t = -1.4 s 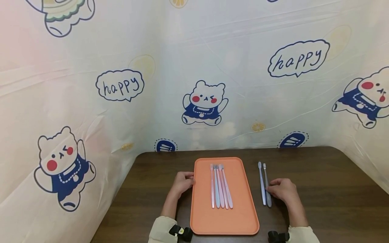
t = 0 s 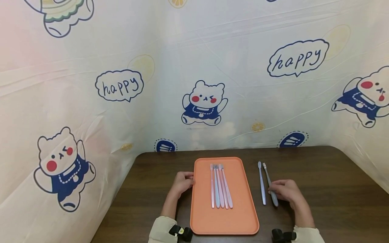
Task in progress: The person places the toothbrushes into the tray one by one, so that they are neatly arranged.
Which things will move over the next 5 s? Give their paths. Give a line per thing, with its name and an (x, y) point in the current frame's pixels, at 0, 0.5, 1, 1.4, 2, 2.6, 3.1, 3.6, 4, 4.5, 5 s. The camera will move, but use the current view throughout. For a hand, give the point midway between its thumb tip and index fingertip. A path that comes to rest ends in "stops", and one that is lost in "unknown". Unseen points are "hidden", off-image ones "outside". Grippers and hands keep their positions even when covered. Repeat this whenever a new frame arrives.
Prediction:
gray toothbrush: (270, 185) (269, 183) (267, 181) (264, 181) (259, 180) (255, 179) (252, 178) (250, 178) (250, 178) (248, 178) (244, 178)
right hand: (265, 186) (265, 185) (263, 183) (260, 183) (255, 182) (252, 181) (249, 180) (247, 180) (246, 180) (244, 180) (240, 181)

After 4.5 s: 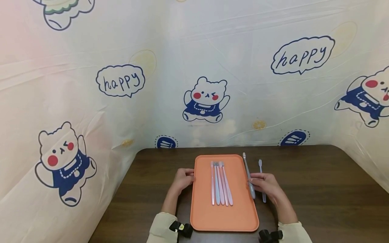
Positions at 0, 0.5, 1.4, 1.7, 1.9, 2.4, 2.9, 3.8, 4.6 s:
gray toothbrush: (249, 175) (245, 176) (240, 177) (238, 178) (236, 178) (234, 180) (232, 181) stops
right hand: (245, 178) (241, 179) (236, 179) (234, 180) (232, 180) (229, 182) (228, 183) (226, 184) (231, 181)

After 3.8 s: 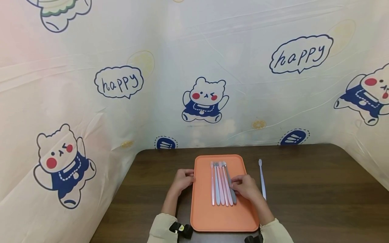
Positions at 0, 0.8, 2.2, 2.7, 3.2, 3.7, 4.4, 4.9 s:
right hand: (226, 184) (231, 181) (255, 177) (259, 179) (259, 182) (258, 183) (257, 185) (257, 186)

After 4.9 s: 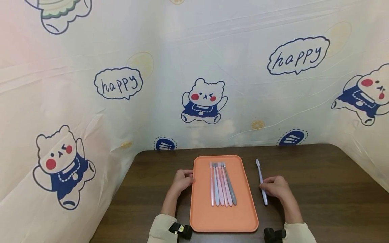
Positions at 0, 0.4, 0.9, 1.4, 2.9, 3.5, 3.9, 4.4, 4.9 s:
light purple toothbrush: (261, 182) (261, 181) (259, 178) (256, 177) (248, 178) (244, 179) (243, 179) (241, 179) (239, 179)
right hand: (256, 186) (255, 185) (254, 181) (251, 181) (243, 181) (239, 182) (237, 182) stops

